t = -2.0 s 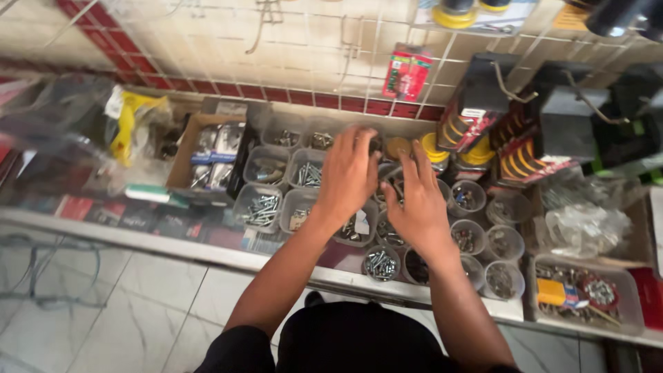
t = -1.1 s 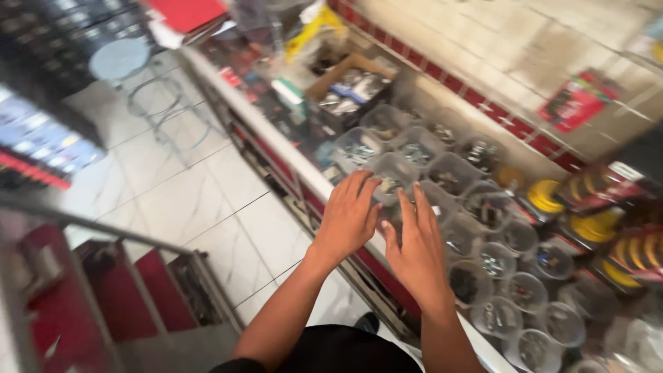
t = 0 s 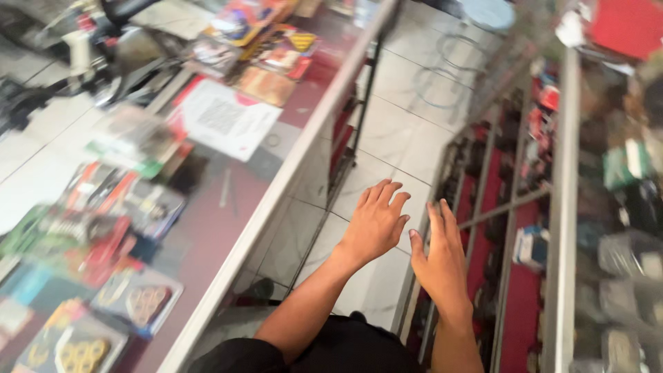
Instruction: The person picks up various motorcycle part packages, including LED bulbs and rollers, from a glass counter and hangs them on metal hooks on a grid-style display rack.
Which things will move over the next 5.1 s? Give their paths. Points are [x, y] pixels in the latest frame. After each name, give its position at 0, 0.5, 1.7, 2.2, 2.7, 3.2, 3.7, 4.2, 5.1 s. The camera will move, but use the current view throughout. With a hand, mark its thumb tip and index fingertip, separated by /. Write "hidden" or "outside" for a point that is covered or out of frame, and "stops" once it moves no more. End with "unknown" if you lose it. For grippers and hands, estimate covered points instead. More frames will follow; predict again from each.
green LED bulb blister pack: [64, 240] [64, 240] [64, 240] [64, 240] [64, 240] [44, 223] [42, 233] [55, 218] [135, 214]
left hand: [405, 218]/[406, 197] [346, 222]/[336, 202] [186, 266]/[161, 252] [108, 248]/[77, 236] [80, 239]/[32, 242] [58, 247]/[9, 258] [64, 258]/[15, 260] [77, 250]/[12, 256] [127, 253]/[99, 237]
right hand: [413, 232]/[431, 203] [355, 228]/[356, 196] [210, 265]/[191, 234] [135, 245]/[109, 219] [104, 230]/[70, 205] [102, 233]/[61, 201] [97, 238]/[57, 217] [103, 198]/[73, 176] [153, 209]/[132, 175]

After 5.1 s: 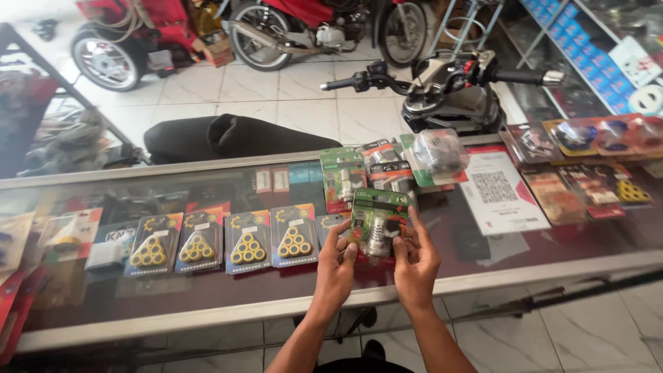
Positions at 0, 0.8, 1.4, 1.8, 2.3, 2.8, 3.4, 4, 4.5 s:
green LED bulb blister pack: [378, 225] [410, 267] outside outside outside outside outside hidden hidden
left hand: [354, 245]/[353, 219] [405, 298]/[397, 256] outside/[502, 346] outside outside outside outside unknown
right hand: [395, 238]/[410, 208] [431, 280]/[457, 261] outside outside outside outside outside unknown

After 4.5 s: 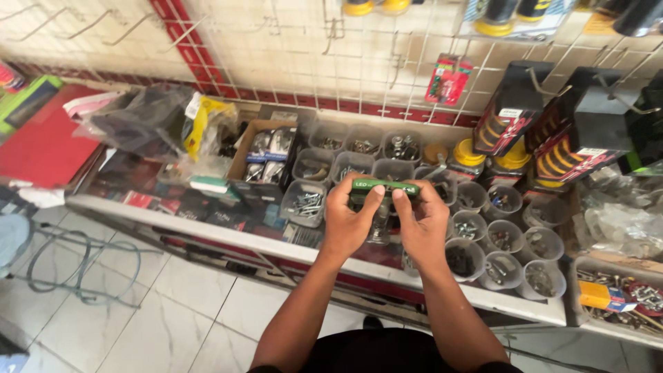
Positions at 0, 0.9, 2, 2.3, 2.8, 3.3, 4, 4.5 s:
green LED bulb blister pack: [383, 205] [380, 104] [388, 54] [389, 58] [388, 57] [388, 61] [393, 67] [393, 67]
left hand: [381, 187]/[377, 186] [367, 67]/[365, 71] [377, 29]/[368, 20] [379, 29]/[370, 17] [378, 30]/[368, 17] [372, 42]/[359, 18] [352, 140]/[342, 119] [314, 214]/[303, 198]
right hand: [395, 191]/[396, 189] [391, 78]/[394, 78] [378, 64]/[381, 43] [393, 67]/[384, 48] [387, 68]/[383, 42] [377, 86]/[391, 49] [364, 168]/[361, 135] [332, 227]/[318, 198]

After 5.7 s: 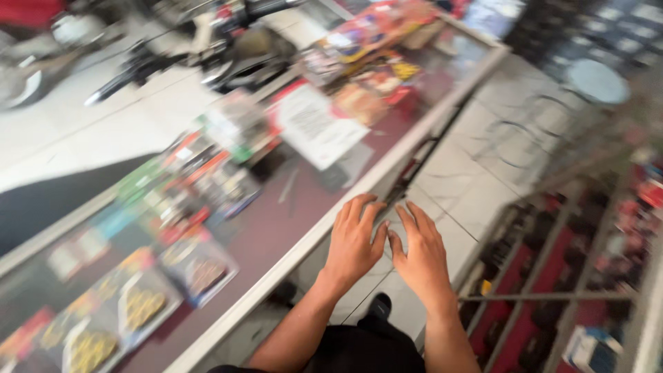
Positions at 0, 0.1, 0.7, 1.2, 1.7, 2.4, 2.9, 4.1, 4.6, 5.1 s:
green LED bulb blister pack: [163, 202] [163, 202] [163, 202] [163, 202] [194, 204] [190, 218] [217, 195] [266, 234] [359, 238] [521, 267]
left hand: [385, 224]/[382, 205] [361, 223]/[356, 207] [260, 203]/[247, 192] [201, 196]/[143, 199] [198, 197]/[151, 206] [201, 200]/[165, 199] [191, 160]/[180, 146] [280, 239]/[283, 236] [342, 230]/[339, 242] [463, 240]/[455, 246]
right hand: [393, 234]/[399, 205] [372, 230]/[375, 201] [291, 207]/[279, 185] [249, 212]/[232, 190] [216, 216]/[193, 171] [217, 219]/[197, 178] [224, 196]/[225, 123] [321, 220]/[328, 185] [385, 241]/[403, 214] [498, 270]/[504, 254]

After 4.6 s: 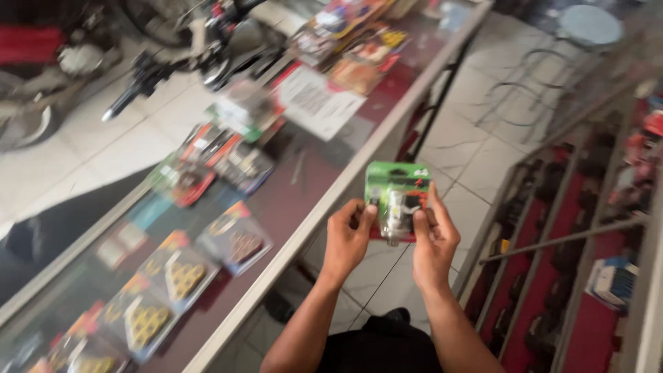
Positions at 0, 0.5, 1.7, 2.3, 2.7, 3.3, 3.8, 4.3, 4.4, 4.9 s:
green LED bulb blister pack: [396, 202] [498, 212] outside outside outside outside outside outside outside outside
left hand: [372, 206]/[370, 219] [493, 203]/[485, 210] outside outside outside unknown
right hand: [416, 212]/[429, 184] [531, 228]/[535, 213] outside outside outside outside unknown

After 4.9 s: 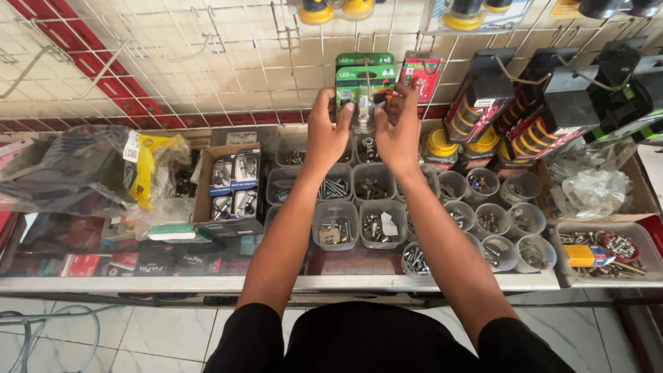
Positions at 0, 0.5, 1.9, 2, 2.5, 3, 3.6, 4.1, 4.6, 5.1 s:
left hand: [351, 103]/[341, 95] [349, 122]/[334, 105] [370, 324]/[345, 304] [365, 353]/[336, 337] outside outside outside outside outside outside
right hand: [379, 110]/[396, 85] [385, 131]/[408, 101] [382, 321]/[364, 294] [375, 346]/[352, 324] outside outside outside outside outside outside

